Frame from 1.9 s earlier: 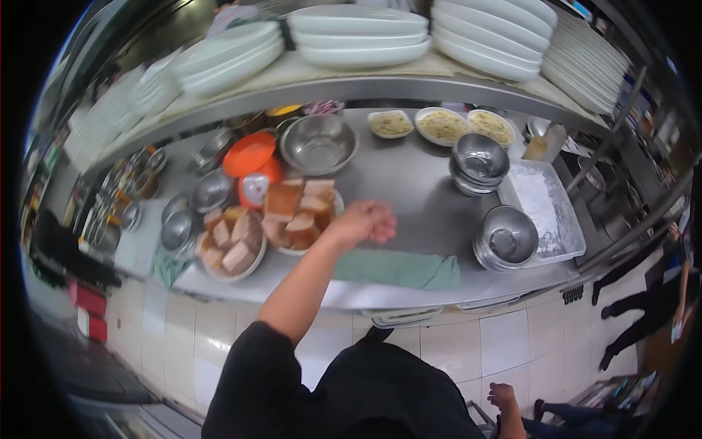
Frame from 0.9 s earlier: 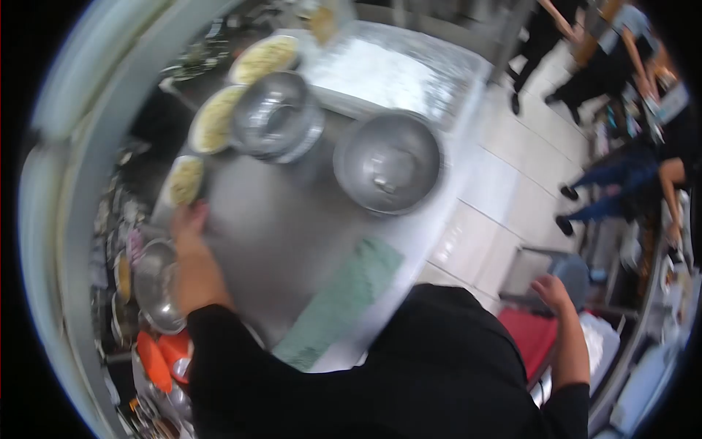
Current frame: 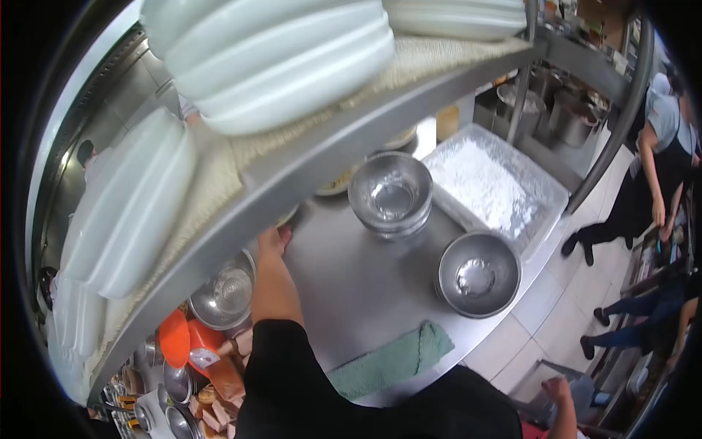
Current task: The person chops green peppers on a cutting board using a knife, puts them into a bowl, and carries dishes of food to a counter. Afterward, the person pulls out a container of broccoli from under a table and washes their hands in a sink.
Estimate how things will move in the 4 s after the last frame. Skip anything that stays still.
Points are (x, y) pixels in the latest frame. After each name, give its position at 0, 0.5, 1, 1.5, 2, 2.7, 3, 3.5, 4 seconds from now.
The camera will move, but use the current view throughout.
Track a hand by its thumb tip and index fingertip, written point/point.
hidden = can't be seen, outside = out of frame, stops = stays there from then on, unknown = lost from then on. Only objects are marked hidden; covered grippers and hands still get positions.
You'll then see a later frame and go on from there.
small square white dish of fried rice: (285, 216) (279, 212) (271, 208) (516, 310) hidden outside hidden hidden hidden
left hand: (271, 220)/(277, 217) (270, 220)/(276, 220) (274, 218)/(267, 218) (478, 313)/(481, 297) outside (609, 429)/(604, 431) unknown
right hand: (544, 384)/(545, 387) (538, 404)/(541, 406) (518, 389)/(522, 394) (538, 414)/(536, 416) outside outside outside outside (617, 419)/(617, 423)

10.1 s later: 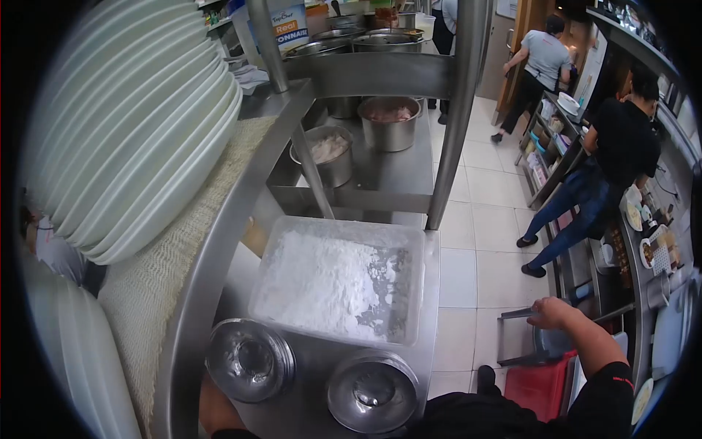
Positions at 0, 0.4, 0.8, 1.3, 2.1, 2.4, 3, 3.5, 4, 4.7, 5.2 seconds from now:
small square white dish of fried rice: (633, 216) (633, 216) (633, 216) (633, 216) (633, 216) (633, 216) (616, 229) (610, 204) (610, 204) hidden hidden
round white bowl of fried rice: hidden hidden outside (633, 255) (651, 231) (649, 218) (647, 179) (648, 194) (659, 217) (672, 258) hidden
left hand: (181, 319)/(189, 319) (160, 411)/(163, 405) outside (582, 267)/(579, 254) (618, 235)/(616, 236) (612, 228)/(610, 229) (606, 206)/(604, 206) (615, 199)/(612, 201) (614, 263)/(610, 271) outside unknown
right hand: (528, 323)/(535, 312) (534, 312)/(537, 304) (564, 310)/(564, 309) (609, 322)/(605, 322) (635, 297)/(633, 298) (652, 245)/(647, 245) (644, 222)/(634, 227) (651, 252)/(645, 257) (617, 373)/(608, 374) outside outside

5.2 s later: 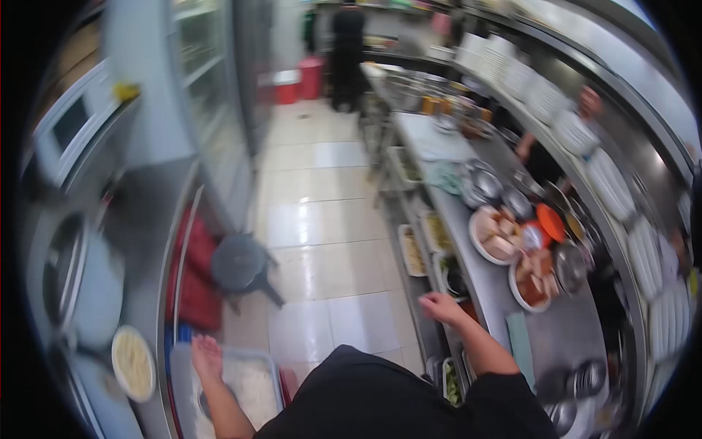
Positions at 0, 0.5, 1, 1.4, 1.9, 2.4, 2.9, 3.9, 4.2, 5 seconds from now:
white plastic basket of broccoli: (405, 167) (405, 167) (405, 167) (405, 167) (405, 167) (409, 163) (393, 149) (400, 149) (400, 149) (377, 150)
broccoli floret: hidden hidden hidden hidden hidden hidden (396, 171) (368, 158) (391, 159) hidden
left hand: (196, 337)/(201, 335) (305, 273)/(302, 277) (282, 260)/(279, 260) (308, 163)/(305, 167) (302, 168)/(298, 174) (346, 161)/(345, 166) (382, 154)/(373, 161) (293, 173)/(287, 176) (365, 161)/(358, 173) (363, 167)/(365, 171)
right hand: (421, 301)/(423, 306) (433, 235)/(432, 239) (425, 176)/(431, 172) (439, 172)/(443, 175) (386, 160)/(394, 162) (396, 168)/(401, 176) (392, 170)/(398, 174) (365, 157)/(368, 160) (385, 160)/(393, 161) (413, 167)/(421, 169)

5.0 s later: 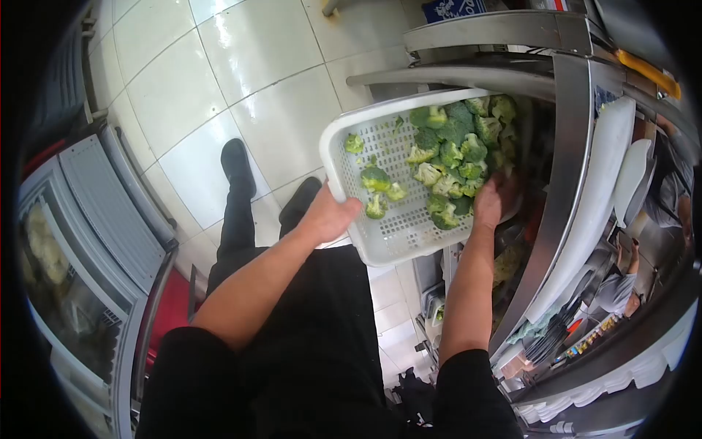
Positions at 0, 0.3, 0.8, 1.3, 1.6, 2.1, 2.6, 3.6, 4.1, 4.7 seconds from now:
white plastic basket of broccoli: (419, 173) (437, 177) (451, 186) (506, 172) (530, 195) (530, 195) hidden hidden hidden hidden
broccoli floret: hidden hidden (464, 123) (469, 205) (460, 196) hidden hidden hidden hidden hidden
left hand: (355, 199)/(357, 184) (363, 203)/(358, 180) (380, 208)/(363, 168) (452, 183)/(409, 133) (257, 158)/(235, 132) unknown
right hand: (497, 170)/(508, 168) (449, 187)/(464, 174) (469, 129)/(479, 121) (467, 215)/(475, 201) (456, 201)/(463, 193) unknown

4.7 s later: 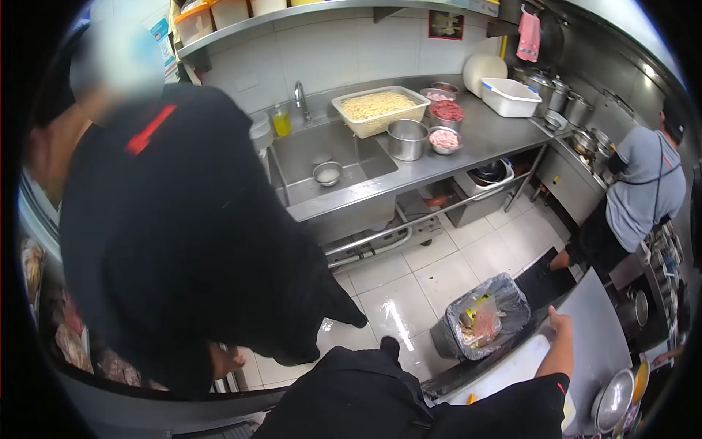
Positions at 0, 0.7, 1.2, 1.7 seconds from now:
left hand: (296, 404)/(288, 403) (335, 314)/(334, 320) (334, 150)/(325, 141) (308, 132)/(308, 139)
right hand: (550, 307)/(560, 320) (529, 228)/(536, 239) (359, 132)/(363, 133) (314, 122)/(316, 131)

